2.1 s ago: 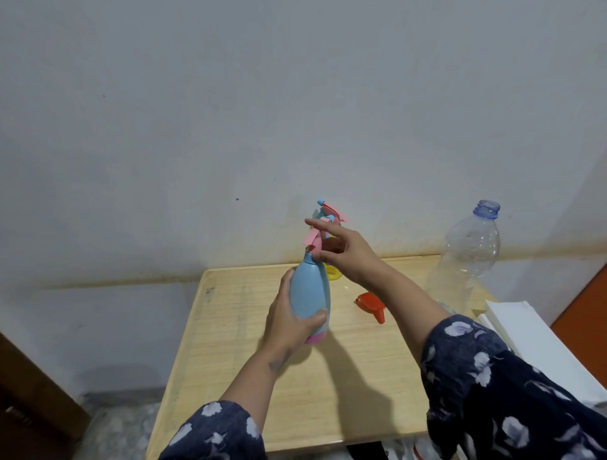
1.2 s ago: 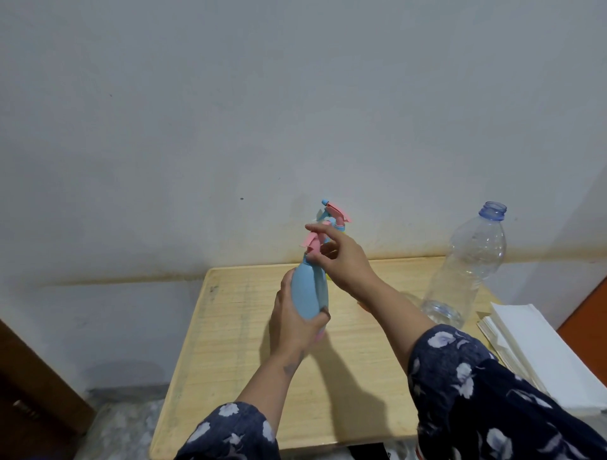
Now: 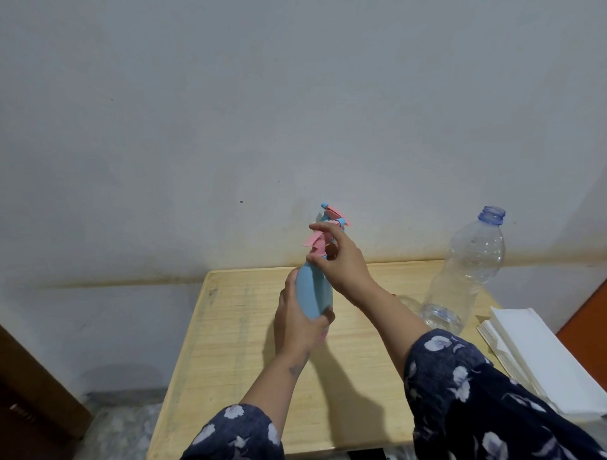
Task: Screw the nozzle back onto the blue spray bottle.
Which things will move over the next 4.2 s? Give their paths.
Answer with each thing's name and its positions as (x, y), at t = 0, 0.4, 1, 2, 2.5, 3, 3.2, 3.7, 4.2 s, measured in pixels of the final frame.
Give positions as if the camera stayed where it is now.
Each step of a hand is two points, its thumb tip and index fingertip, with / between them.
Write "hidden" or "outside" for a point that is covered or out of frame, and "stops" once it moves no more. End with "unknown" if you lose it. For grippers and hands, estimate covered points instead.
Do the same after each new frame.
blue spray bottle: (314, 291) (308, 289) (311, 294) (340, 350) (373, 427) outside outside outside outside
pink and blue spray nozzle: (319, 240) (315, 239) (312, 239) (338, 277) (352, 342) (397, 399) (388, 428) (385, 433) (375, 405)
left hand: (331, 306)/(297, 268) (327, 306)/(294, 267) (333, 311)/(295, 272) (332, 350)/(325, 324) (263, 352)/(265, 346) (274, 383)/(278, 372) (278, 407)/(282, 394) (250, 449)/(256, 429) (274, 416)/(272, 410)
right hand: (307, 255)/(308, 225) (313, 256)/(306, 224) (306, 251)/(304, 220) (325, 267)/(329, 251) (343, 332)/(338, 331) (378, 379)/(374, 382) (367, 404)/(359, 401) (363, 404)/(355, 400) (355, 377)/(348, 373)

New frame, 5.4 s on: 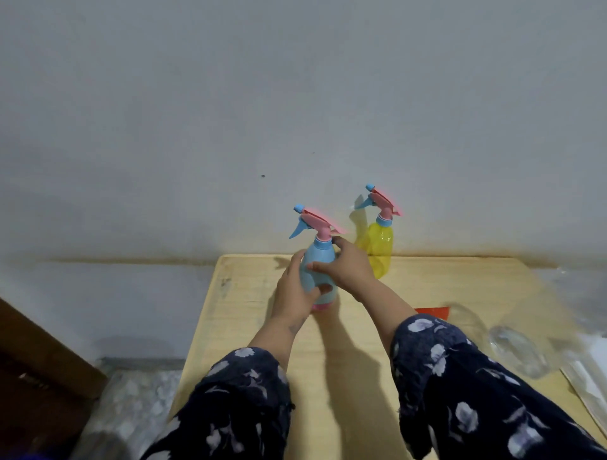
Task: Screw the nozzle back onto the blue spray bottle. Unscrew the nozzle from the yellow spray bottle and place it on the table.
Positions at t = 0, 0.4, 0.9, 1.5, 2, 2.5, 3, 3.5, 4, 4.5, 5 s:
blue spray bottle: (319, 266) (311, 247) stops
yellow spray bottle: (377, 248) (377, 248) (377, 248) (371, 248) (373, 246) (360, 280) (347, 325) (362, 310) (361, 287) (349, 294) (305, 324)
pink and blue spray nozzle: (382, 201) (382, 201) (382, 201) (382, 201) (382, 192) (355, 204) (359, 240) (382, 216) (398, 212) (368, 217) (435, 166)
pink and blue spray nozzle: (316, 221) (310, 214) stops
left hand: (333, 287)/(316, 248) (316, 261)/(302, 233) (312, 263)/(292, 241) (378, 255)/(359, 229) (387, 261)/(362, 217) (388, 283)/(344, 233) (379, 341)/(325, 272) (396, 324)/(334, 256) (386, 303)/(342, 243) (373, 309)/(329, 252) (321, 345)/(294, 284)
right hand: (305, 263)/(321, 242) (302, 243)/(314, 228) (313, 245)/(326, 222) (379, 223)/(402, 205) (374, 209)/(389, 208) (353, 224)/(375, 210) (336, 258)/(354, 242) (354, 244)/(415, 210) (375, 222)/(402, 182) (364, 222)/(364, 198) (405, 197)/(438, 157)

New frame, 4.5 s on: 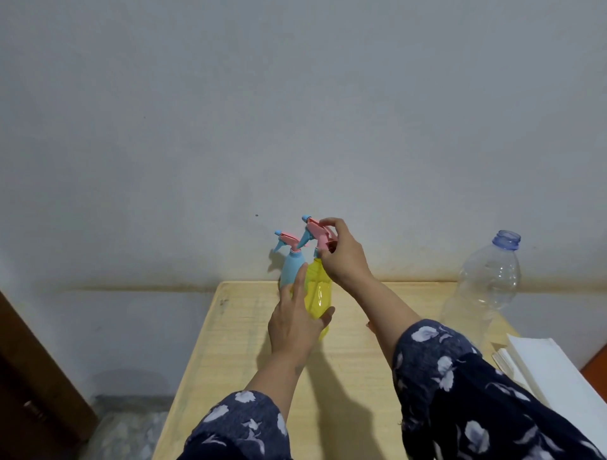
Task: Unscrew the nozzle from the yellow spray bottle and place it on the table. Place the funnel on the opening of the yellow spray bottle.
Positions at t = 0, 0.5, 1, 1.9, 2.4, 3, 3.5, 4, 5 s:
yellow spray bottle: (317, 296) (285, 325) (286, 318) (301, 321) (307, 325) (308, 326) (304, 334) (302, 342) (299, 345)
pink and blue spray nozzle: (319, 232) (355, 200) (352, 319) (355, 343) stops
red funnel: (370, 325) (370, 325) (370, 325) (379, 299) (371, 275) (318, 257) (304, 284) (301, 300) (301, 300)
left hand: (331, 303)/(299, 261) (296, 336)/(276, 289) (304, 325)/(272, 285) (318, 329)/(287, 289) (323, 333)/(295, 292) (323, 339)/(298, 293) (321, 347)/(292, 305) (315, 354)/(276, 327) (314, 352)/(283, 333)
right hand: (319, 237)/(319, 223) (343, 221)/(362, 196) (358, 328)/(361, 311) (367, 318)/(403, 310) (354, 287)/(383, 273) (311, 257)/(338, 241) (295, 292)/(325, 265) (336, 332)/(361, 304) (449, 292)/(518, 271)

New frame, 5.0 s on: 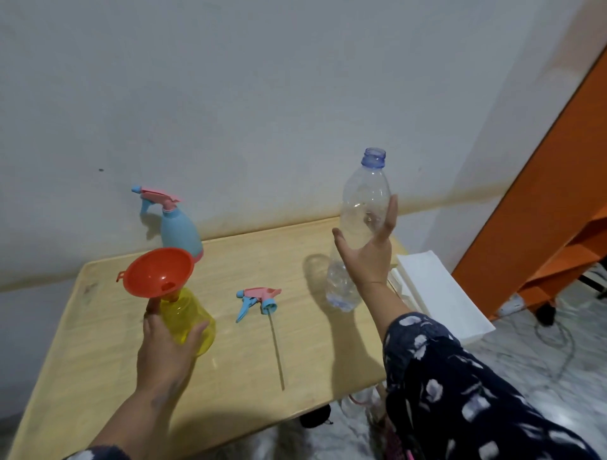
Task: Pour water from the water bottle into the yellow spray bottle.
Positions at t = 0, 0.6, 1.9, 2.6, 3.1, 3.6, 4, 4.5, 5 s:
clear plastic water bottle: (360, 228) (296, 248) (307, 304) (308, 299) (307, 292) (305, 287) (305, 286) (286, 307) (326, 233)
left hand: (204, 323)/(164, 310) (204, 320)/(171, 311) (198, 325)/(158, 294) stops
right hand: (336, 228)/(396, 195) (269, 253)/(282, 176) (257, 321)/(211, 246) (262, 317)/(209, 246) (259, 310)/(209, 241) (258, 308)/(205, 236) (259, 304)/(206, 233) (239, 314)/(219, 226) (303, 235)/(350, 180)

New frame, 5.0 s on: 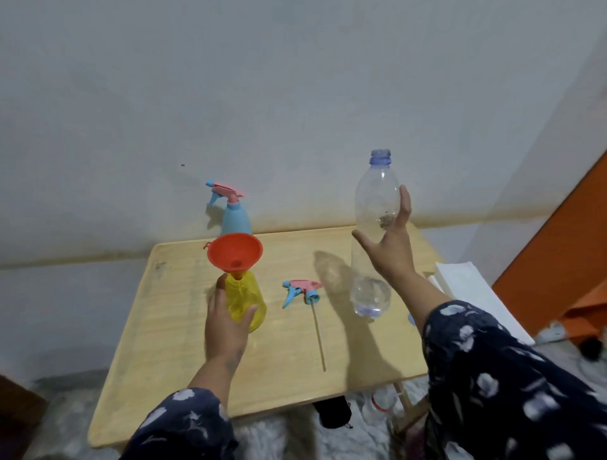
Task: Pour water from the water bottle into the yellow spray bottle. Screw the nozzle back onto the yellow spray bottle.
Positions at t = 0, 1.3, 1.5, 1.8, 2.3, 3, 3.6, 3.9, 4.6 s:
pink and blue spray nozzle: (303, 287) (303, 287) (303, 287) (303, 287) (303, 287) (303, 287) (303, 287) (293, 281) (254, 143)
red funnel: (235, 253) (235, 253) (235, 253) (232, 254) (221, 252) (291, 243) (292, 247) (303, 258) (303, 258)
clear plastic water bottle: (376, 232) (386, 221) stops
left hand: (254, 302)/(223, 275) (256, 304)/(228, 280) (255, 305)/(225, 274) (254, 303)/(221, 273) (254, 305)/(222, 272) (256, 305)/(225, 270) (256, 306)/(226, 272) (263, 304)/(222, 269) (255, 306)/(231, 261)
right hand: (355, 232)/(403, 186) (315, 261)/(354, 216) (243, 290)/(280, 233) (209, 272)/(254, 228) (212, 266)/(249, 226) (286, 247)/(324, 229) (302, 257)/(331, 237) (303, 291)/(312, 275) (278, 170)/(284, 143)

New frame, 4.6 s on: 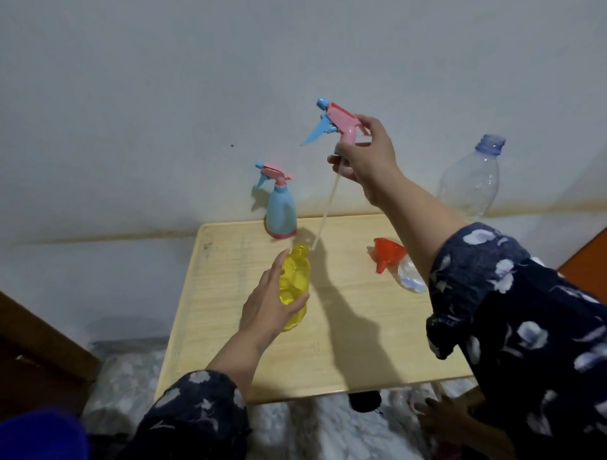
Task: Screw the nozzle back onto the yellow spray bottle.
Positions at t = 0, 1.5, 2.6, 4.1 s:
yellow spray bottle: (294, 285) (307, 256) (308, 254) (315, 253)
pink and blue spray nozzle: (340, 120) (305, 173) (319, 180) (331, 180)
left hand: (309, 293)/(285, 246) (323, 259)/(293, 215) (326, 258)/(295, 211) (334, 254)/(299, 210)
right hand: (342, 152)/(350, 122) (290, 203)/(311, 160) (305, 209)/(298, 168) (311, 204)/(303, 163)

